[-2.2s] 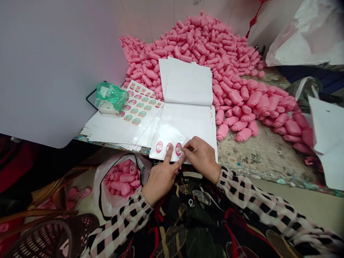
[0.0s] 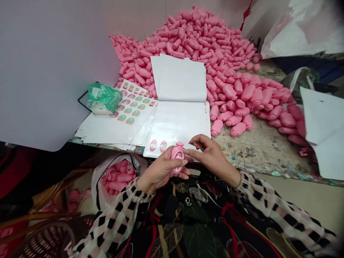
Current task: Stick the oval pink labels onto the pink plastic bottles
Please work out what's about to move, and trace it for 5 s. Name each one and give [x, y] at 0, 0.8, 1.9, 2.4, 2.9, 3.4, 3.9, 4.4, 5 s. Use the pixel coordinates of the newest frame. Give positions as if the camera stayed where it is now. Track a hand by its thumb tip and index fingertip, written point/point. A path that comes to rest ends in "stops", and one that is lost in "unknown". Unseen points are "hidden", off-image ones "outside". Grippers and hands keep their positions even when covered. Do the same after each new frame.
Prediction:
pink plastic bottle: [217, 128] [217, 125] [158, 164] [162, 167] [164, 165] [154, 167] [141, 171] [168, 153] [170, 152]
oval pink label: [163, 146] [163, 146] [163, 146] [163, 146] [163, 147] [162, 140] [176, 141] [171, 151] [170, 153]
small metal label-peeling tool: [196, 145] [212, 139] [169, 144] [168, 145] hidden hidden hidden hidden hidden
left hand: [188, 162]/[185, 150] [116, 171]/[117, 167] [163, 167]/[164, 156] [162, 168]/[168, 153] [162, 167]/[169, 151] [159, 167]/[169, 152] [148, 166]/[143, 154] [161, 137]/[175, 139] [164, 136]/[177, 139]
right hand: [185, 150]/[189, 146] [216, 137]/[214, 135] [171, 143]/[172, 144] [170, 144]/[171, 147] [166, 146]/[170, 148] [164, 138]/[170, 141] [177, 140]/[183, 143] [175, 151]/[181, 153] [175, 152]/[180, 154]

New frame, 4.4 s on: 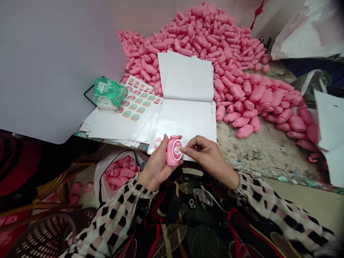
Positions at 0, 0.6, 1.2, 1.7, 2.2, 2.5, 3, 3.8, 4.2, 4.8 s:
pink plastic bottle: [174, 151] [176, 150] [177, 155] [178, 165] hidden hidden hidden hidden hidden hidden
pink plastic bottle: [245, 131] [245, 131] [245, 131] [245, 131] [247, 130] [231, 132] [154, 168] [162, 163] stops
oval pink label: [177, 150] [176, 151] [177, 155] [177, 167] hidden hidden hidden hidden hidden hidden
small metal label-peeling tool: hidden hidden [194, 150] [201, 149] [190, 148] [183, 147] [172, 145] [163, 140] [163, 141] hidden
left hand: [168, 135]/[181, 137] [171, 133]/[184, 137] [189, 155]/[185, 144] [186, 167]/[183, 155] unknown
right hand: [182, 149]/[188, 152] [182, 151]/[186, 153] [188, 150]/[189, 152] [194, 150]/[196, 150] [243, 138]/[237, 134] [232, 134]/[228, 125] [170, 151]/[169, 149] [166, 139]/[167, 141] [164, 141]/[165, 144] [159, 140]/[164, 142]

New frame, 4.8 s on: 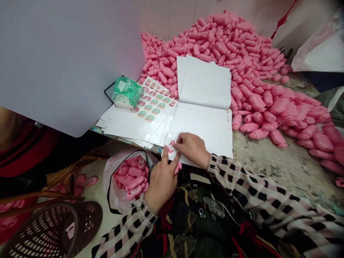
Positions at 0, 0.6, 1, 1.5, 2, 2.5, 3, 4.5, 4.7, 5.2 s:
pink plastic bottle: [177, 168] [177, 169] [172, 171] [193, 163] [200, 163] [207, 168] [155, 169] hidden hidden hidden
oval pink label: [171, 146] [173, 136] [186, 147] [192, 161] [194, 162] [200, 166] hidden hidden hidden hidden
white label backing sheet: [201, 130] [201, 130] [201, 130] [201, 130] [201, 130] [201, 130] [201, 130] [201, 130] [202, 132] [208, 119]
small metal label-peeling tool: hidden hidden hidden hidden hidden [214, 156] [227, 162] [204, 152] [204, 153] [231, 143]
left hand: [174, 169]/[180, 151] [174, 170]/[179, 154] [165, 152]/[178, 153] [185, 141]/[197, 149] [191, 141]/[203, 149] [215, 172]/[208, 160] [159, 167]/[157, 166] [193, 163]/[197, 154] [191, 158]/[196, 155] [195, 142]/[206, 135]
right hand: [175, 144]/[179, 146] [176, 135]/[181, 136] [191, 145]/[198, 148] [198, 160]/[204, 160] [201, 160]/[206, 161] [207, 161]/[210, 156] [220, 163]/[220, 160] [206, 152]/[206, 155] [207, 152]/[207, 154] [237, 144]/[236, 147]

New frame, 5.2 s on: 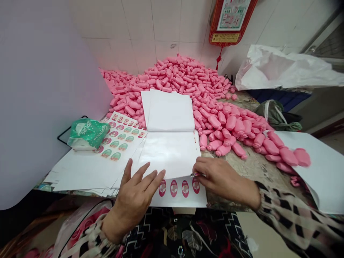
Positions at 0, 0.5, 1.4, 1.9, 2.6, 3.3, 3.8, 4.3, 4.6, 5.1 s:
pink plastic bottle: [203, 142] [203, 142] [203, 142] [204, 139] [197, 198] [188, 153] stops
white label backing sheet: [168, 153] [166, 105] [168, 109] stops
small metal label-peeling tool: [193, 174] hidden hidden hidden hidden [198, 150] stops
left hand: [156, 184]/[165, 174] [168, 145]/[176, 140] [173, 129]/[172, 118] [172, 167]/[173, 155] [212, 214]/[209, 199] [191, 157]/[187, 154] [192, 159]/[188, 154] [192, 158]/[189, 153] stops
right hand: [199, 175]/[199, 177] [184, 84]/[185, 80] [189, 122]/[188, 122] [205, 153]/[201, 148] [212, 187]/[205, 182] [199, 149]/[199, 150] stops

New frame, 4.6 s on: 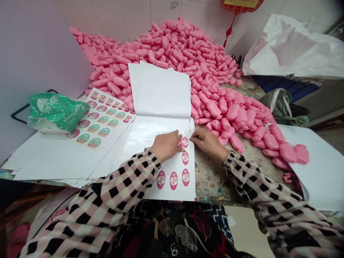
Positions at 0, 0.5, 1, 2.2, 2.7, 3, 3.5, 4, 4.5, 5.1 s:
pink plastic bottle: [180, 143] [179, 143] [180, 143] [179, 144] [179, 144] [179, 145] hidden hidden hidden [164, 151]
left hand: [183, 150]/[180, 143] [184, 150]/[181, 141] [184, 150]/[181, 142] [185, 149]/[182, 140] [185, 150]/[181, 141] [185, 149]/[182, 139] [184, 150]/[183, 139] [186, 151]/[183, 138] [188, 155]/[185, 135] [159, 129]/[171, 141]
right hand: [192, 139]/[192, 140] [193, 139]/[192, 140] [193, 141]/[193, 143] [192, 142]/[192, 143] [193, 145]/[192, 147] [193, 146]/[192, 148] [191, 141]/[192, 144] [189, 141]/[193, 143] [189, 139]/[193, 142] [189, 147]/[193, 150]

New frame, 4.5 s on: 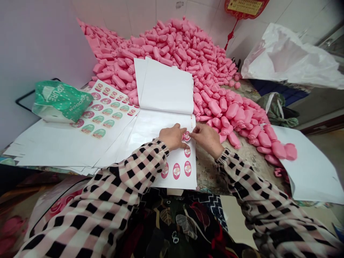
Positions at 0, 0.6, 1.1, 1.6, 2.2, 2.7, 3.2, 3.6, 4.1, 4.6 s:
pink plastic bottle: hidden [170, 142] [174, 149] [175, 149] [176, 155] [155, 169] hidden hidden hidden hidden
pink plastic bottle: hidden [223, 141] [223, 141] [223, 141] [223, 141] [223, 141] [228, 139] [195, 185] [183, 175] [190, 171]
oval pink label: [187, 136] [188, 138] [176, 149] [176, 149] [178, 155] hidden hidden hidden hidden hidden
small metal label-peeling tool: hidden hidden hidden hidden hidden [204, 149] [202, 149] [200, 148] [199, 147] [195, 149]
left hand: [191, 148]/[187, 130] [167, 121]/[176, 133] [168, 128]/[181, 140] [168, 128]/[182, 139] [185, 165]/[181, 145] [170, 167]/[166, 161] [75, 203]/[74, 194] [170, 201]/[169, 170] [187, 177]/[184, 175] [193, 178]/[192, 162]
right hand: [192, 133]/[195, 136] [194, 139]/[197, 142] [182, 149]/[187, 153] [182, 150]/[184, 153] [187, 155]/[188, 156] [200, 152]/[199, 150] [215, 145]/[214, 142] [203, 175]/[199, 165] [200, 150]/[197, 147] [196, 149]/[196, 151]

